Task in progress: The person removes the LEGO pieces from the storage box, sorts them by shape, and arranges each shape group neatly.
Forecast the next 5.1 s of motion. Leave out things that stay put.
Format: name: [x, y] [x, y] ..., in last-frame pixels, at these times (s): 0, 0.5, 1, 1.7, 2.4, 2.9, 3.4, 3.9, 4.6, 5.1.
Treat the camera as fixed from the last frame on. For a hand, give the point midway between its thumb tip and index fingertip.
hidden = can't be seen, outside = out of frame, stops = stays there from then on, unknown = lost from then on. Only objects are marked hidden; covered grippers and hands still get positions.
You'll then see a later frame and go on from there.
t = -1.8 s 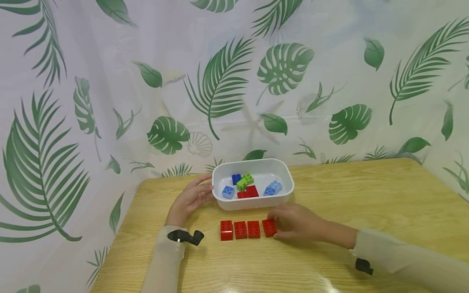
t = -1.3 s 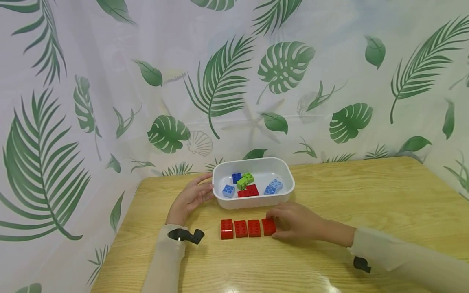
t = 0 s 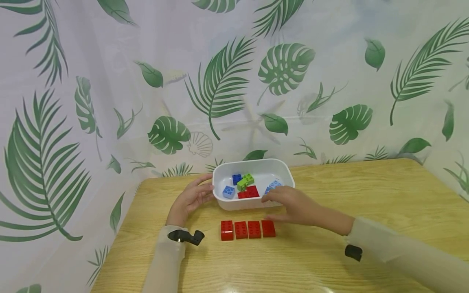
red square LEGO brick: [252, 191] [252, 191] [252, 191] [253, 186] [251, 185] [254, 184] [264, 187] [278, 203] [282, 221] [282, 224]
right hand: [268, 205] [261, 185] [255, 188] [254, 185] [254, 186] [257, 183] [269, 184] [282, 196] [286, 214] [287, 215]

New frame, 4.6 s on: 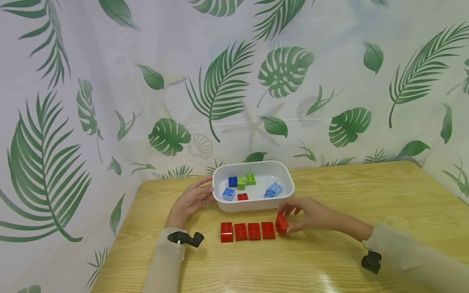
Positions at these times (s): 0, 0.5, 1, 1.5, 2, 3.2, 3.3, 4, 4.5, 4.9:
right hand: [285, 215] [286, 217] [290, 218] [289, 222] [288, 223] [286, 223] [285, 222] [264, 191] [250, 190] [248, 192]

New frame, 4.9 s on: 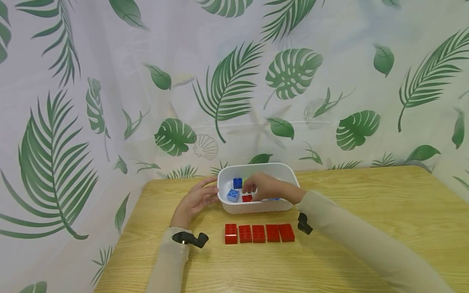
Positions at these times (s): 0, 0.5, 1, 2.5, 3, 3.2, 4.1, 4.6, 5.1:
tall red LEGO brick: [247, 199] [246, 196] [248, 195] [265, 182] [275, 180] [278, 183] [293, 211] [297, 222] [299, 228]
right hand: [253, 194] [251, 194] [253, 192] [268, 181] [279, 180] [282, 183] [296, 207] [300, 217] [302, 222]

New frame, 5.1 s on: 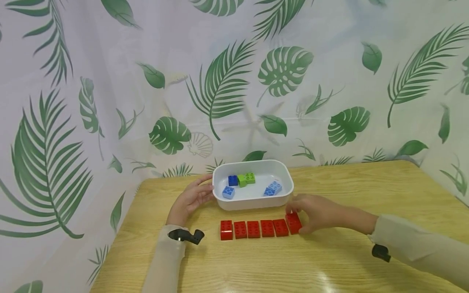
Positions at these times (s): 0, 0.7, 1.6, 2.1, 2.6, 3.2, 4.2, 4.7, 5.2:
right hand: [296, 217] [296, 218] [294, 218] [294, 218] [292, 218] [288, 211] [279, 179] [278, 181] [276, 182]

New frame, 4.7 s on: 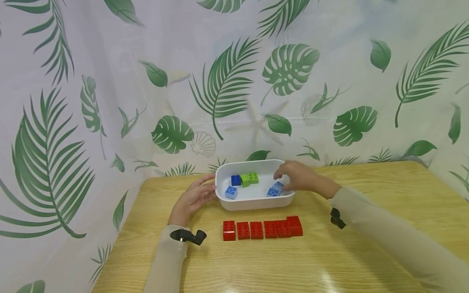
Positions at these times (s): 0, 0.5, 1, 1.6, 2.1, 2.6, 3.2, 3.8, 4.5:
light blue LEGO brick: [278, 187] [278, 187] [277, 187] [276, 187] [277, 186] [277, 183] [278, 173] [254, 191] [234, 229]
right hand: [282, 181] [279, 182] [279, 183] [278, 184] [279, 185] [279, 182] [280, 171] [260, 189] [239, 224]

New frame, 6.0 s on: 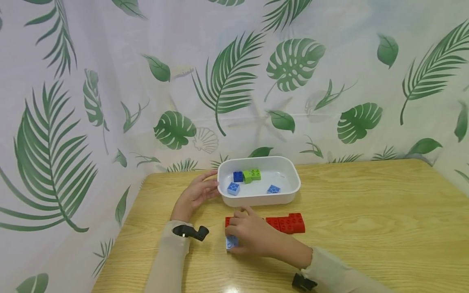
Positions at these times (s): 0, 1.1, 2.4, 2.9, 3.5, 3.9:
right hand: [235, 236] [235, 229] [260, 173] stops

